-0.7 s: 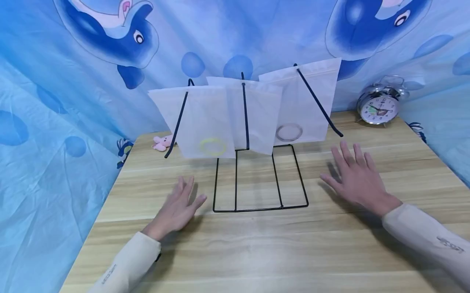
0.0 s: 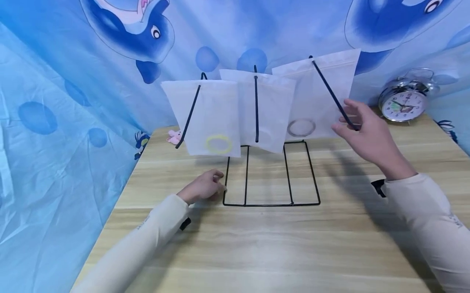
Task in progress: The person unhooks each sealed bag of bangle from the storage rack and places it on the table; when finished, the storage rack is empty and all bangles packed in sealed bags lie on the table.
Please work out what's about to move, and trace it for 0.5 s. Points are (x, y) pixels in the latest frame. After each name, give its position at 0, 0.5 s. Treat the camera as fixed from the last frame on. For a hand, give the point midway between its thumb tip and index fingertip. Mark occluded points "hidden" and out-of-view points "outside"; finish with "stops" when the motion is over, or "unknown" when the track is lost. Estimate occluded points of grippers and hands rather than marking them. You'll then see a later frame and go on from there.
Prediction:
right hand: (336, 109) (326, 88)

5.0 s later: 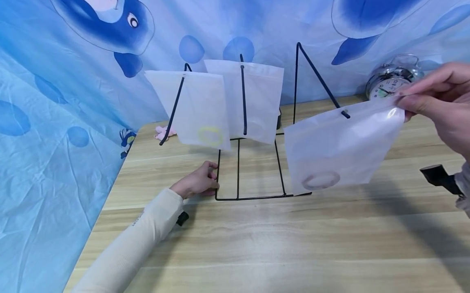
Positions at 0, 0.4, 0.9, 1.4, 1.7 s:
sealed bag with brown bangle: (341, 146) (346, 151) (369, 167) (374, 164) (374, 157)
right hand: (404, 93) (411, 95) (422, 120) (415, 110) (402, 104)

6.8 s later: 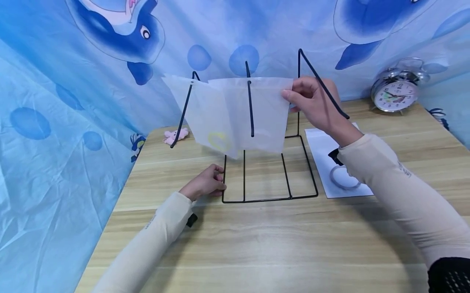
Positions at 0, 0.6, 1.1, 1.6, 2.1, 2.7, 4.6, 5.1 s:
sealed bag with clear bangle: (254, 115) (254, 126) (257, 135) (256, 149) (260, 161) (271, 173) hidden (421, 150)
right hand: (279, 92) (285, 101) (289, 107) (290, 121) (297, 133) (312, 141) unknown

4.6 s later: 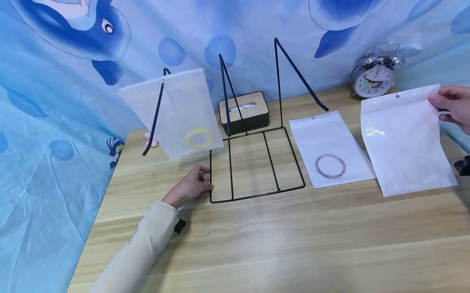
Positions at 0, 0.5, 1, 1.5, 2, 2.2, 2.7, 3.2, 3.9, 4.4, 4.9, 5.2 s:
sealed bag with yellow bangle: (178, 114) (178, 114) (178, 114) (178, 114) (178, 114) (178, 114) (178, 114) (178, 114) (182, 112) (178, 124) (175, 133) (175, 143)
left hand: (206, 180) (206, 180) (206, 181) (206, 180) (206, 177) (206, 176) (197, 174) (133, 124) (130, 102) (125, 113) (123, 120) (118, 131)

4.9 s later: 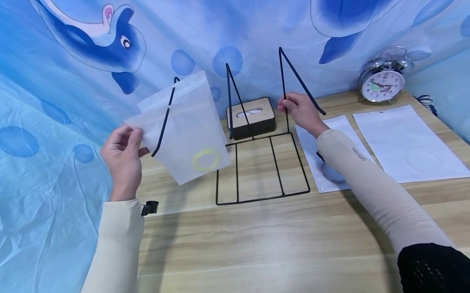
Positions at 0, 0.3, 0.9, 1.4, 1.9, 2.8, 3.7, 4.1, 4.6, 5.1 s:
sealed bag with yellow bangle: (181, 138) (181, 147) (178, 179) (181, 211) (182, 210) (188, 193) (191, 187) stops
sealed bag with brown bangle: (184, 94) (184, 94) (184, 94) (184, 94) (184, 94) (184, 94) (184, 94) (184, 94) (184, 94) (186, 120)
left hand: (133, 126) (129, 137) (119, 159) (130, 182) (144, 180) (161, 168) (167, 162) (153, 139) (128, 100) (133, 98)

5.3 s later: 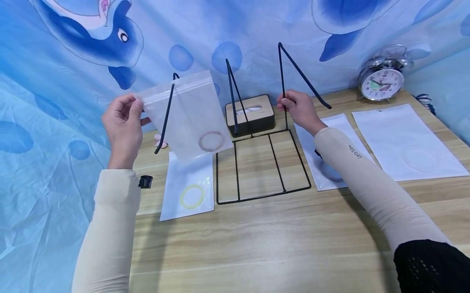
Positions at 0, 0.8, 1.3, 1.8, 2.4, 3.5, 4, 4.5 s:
sealed bag with brown bangle: (188, 117) (187, 147) (184, 173) (174, 202) (164, 216) (133, 200) (140, 191) (144, 192)
left hand: (134, 96) (125, 131) (117, 152) (99, 172) (109, 187) (95, 167) (108, 160) (121, 159)

